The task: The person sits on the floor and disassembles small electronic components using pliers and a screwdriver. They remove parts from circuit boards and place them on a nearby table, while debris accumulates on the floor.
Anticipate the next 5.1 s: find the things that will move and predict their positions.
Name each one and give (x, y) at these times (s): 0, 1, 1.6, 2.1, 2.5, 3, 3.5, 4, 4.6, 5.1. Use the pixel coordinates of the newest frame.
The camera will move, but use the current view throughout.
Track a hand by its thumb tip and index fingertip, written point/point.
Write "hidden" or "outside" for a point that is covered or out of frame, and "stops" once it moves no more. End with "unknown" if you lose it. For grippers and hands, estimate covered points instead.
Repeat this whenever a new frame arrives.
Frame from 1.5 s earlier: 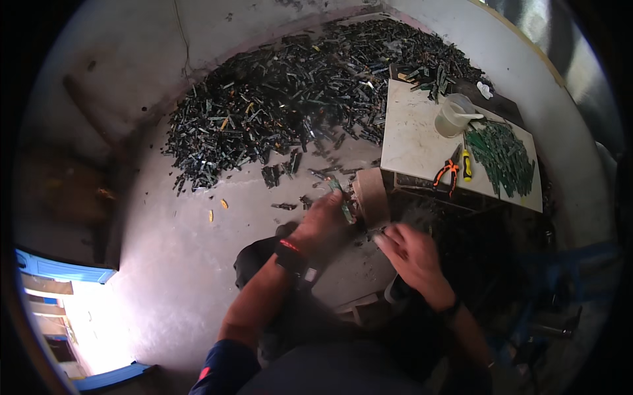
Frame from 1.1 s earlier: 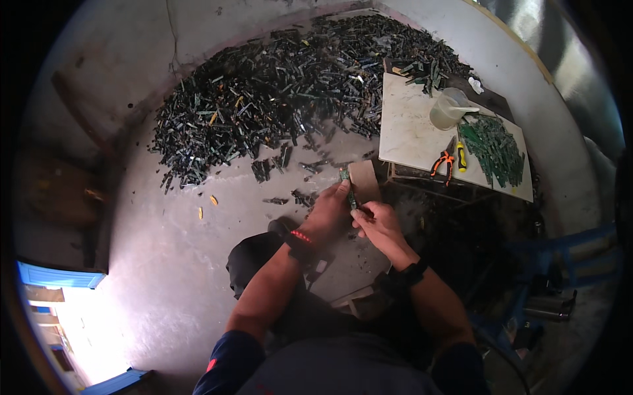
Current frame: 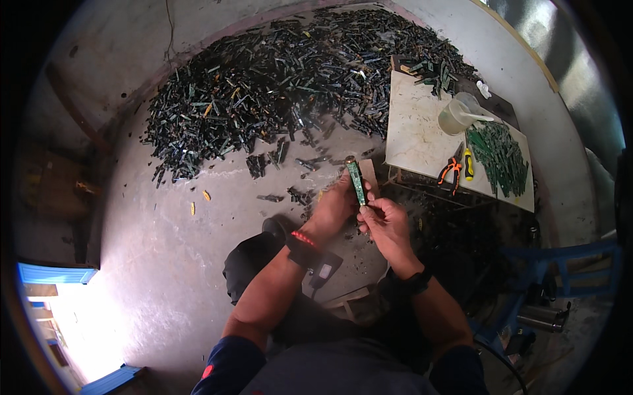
green circuit board strip: (356, 183) (359, 186) (416, 93) hidden hidden hidden hidden hidden hidden hidden
green circuit board strip with black connector: hidden hidden hidden hidden hidden hidden hidden (296, 206) (298, 204) (301, 186)
left hand: (345, 175)/(367, 186) (351, 178)/(367, 189) (369, 220)/(368, 213) (364, 219)/(353, 221) (354, 221)/(346, 221) (325, 226)/(317, 232) (291, 229)/(288, 231) (298, 211)/(293, 219) (304, 207)/(300, 214) (310, 187)/(313, 196)
right hand: (363, 208)/(364, 208) (360, 209)/(363, 208) (410, 106)/(408, 110) (385, 155)/(377, 160) (366, 228)/(366, 222) (363, 254)/(364, 244) (377, 267)/(377, 259) (381, 267)/(378, 257) (387, 263)/(385, 250) (367, 251)/(369, 241)

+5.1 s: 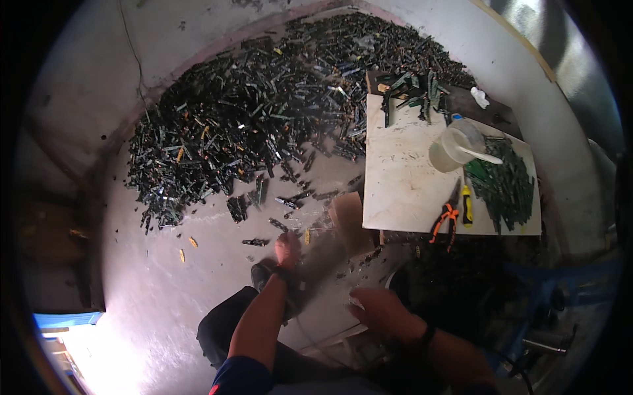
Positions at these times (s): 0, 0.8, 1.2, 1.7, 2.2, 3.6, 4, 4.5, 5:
green circuit board strip with black connector: (283, 229) (341, 316) (345, 312) (349, 301) (352, 305) (352, 301) (355, 299) (357, 295) (357, 303)
left hand: (291, 230)/(296, 238) (349, 328)/(350, 333) (348, 328)/(354, 333) (346, 317)/(353, 328) (358, 320)/(356, 330) (354, 318)/(354, 324) (353, 319)/(358, 326) (344, 312)/(353, 322) (346, 312)/(355, 322)
right hand: (352, 311)/(354, 299) (350, 310)/(342, 302) (353, 308)/(344, 291) (352, 291)/(348, 282) (360, 284)/(350, 280) (361, 281)/(355, 279) (367, 276)/(357, 275) (369, 275)/(359, 274) (356, 285)/(363, 290)

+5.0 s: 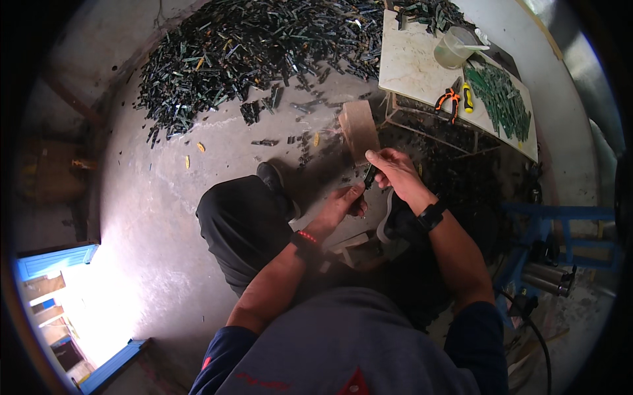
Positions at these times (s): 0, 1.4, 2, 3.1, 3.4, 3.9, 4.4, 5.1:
green circuit board strip with black connector: (369, 177) (368, 178) (368, 183) (367, 182) (364, 180) (357, 185) (349, 180) (354, 180)
orange and black pliers: (450, 96) (450, 96) (450, 96) (450, 96) (449, 95) (438, 168) (407, 203) (374, 205)
left hand: (359, 181)/(365, 202) (355, 178)/(365, 204) (357, 178)/(368, 206) (359, 180)/(362, 203) (356, 180)/(359, 204) (353, 177)/(359, 201) (347, 173)/(353, 193) (352, 176)/(357, 195)
right hand: (370, 152)/(375, 164) (378, 148)/(373, 157) (379, 148)/(375, 161) (454, 116)/(469, 118) (431, 98)/(455, 108) (456, 182)/(430, 175) (412, 220)/(395, 215) (376, 233)/(380, 210)

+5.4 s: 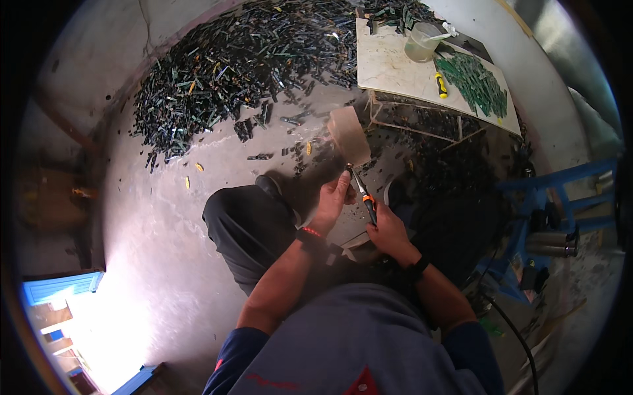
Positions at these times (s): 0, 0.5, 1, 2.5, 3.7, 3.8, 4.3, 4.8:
green circuit board strip with black connector: (347, 176) (345, 178) (345, 179) (346, 183) (347, 181) (347, 181) (344, 182) (352, 190)
orange and black pliers: (366, 197) (366, 199) (366, 201) (378, 214) (361, 209) (361, 210) (358, 210) (384, 215)
left hand: (346, 172)/(352, 192) (349, 180)/(347, 194) (351, 184)/(346, 192) (347, 183)/(348, 206) (349, 183)/(352, 199) (347, 187)/(355, 195) (345, 198)/(349, 200) (355, 197)/(345, 206)
right hand: (369, 224)/(374, 206) (368, 224)/(374, 209) (369, 226)/(374, 210) (387, 232)/(373, 226) (371, 223)/(348, 222) (370, 225)/(347, 222) (363, 223)/(343, 222) (392, 227)/(383, 236)

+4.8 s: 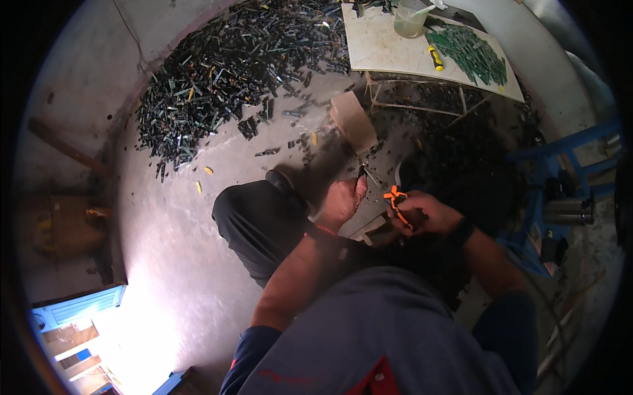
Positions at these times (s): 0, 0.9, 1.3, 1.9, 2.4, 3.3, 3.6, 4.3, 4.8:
orange and black pliers: (393, 195) (382, 198) (378, 200) (378, 202) (374, 197) (398, 197) (395, 196) (386, 191) (383, 190)
right hand: (402, 206)/(395, 216) (388, 206)/(370, 213) (387, 207)/(368, 217) (386, 208)/(366, 220) (382, 202)/(363, 213) (402, 211)/(408, 211) (396, 210)/(399, 204) (393, 207)/(397, 191) (389, 208)/(394, 197)

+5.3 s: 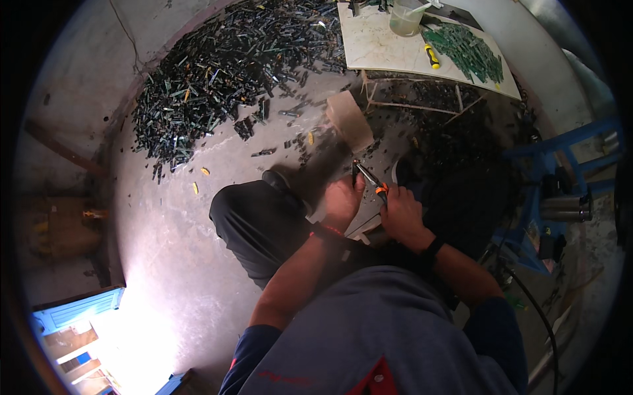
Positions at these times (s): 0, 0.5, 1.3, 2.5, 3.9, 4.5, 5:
right hand: (386, 207)/(392, 190) (387, 207)/(392, 193) (385, 209)/(390, 199) (382, 210)/(387, 202) (385, 206)/(389, 196) stops

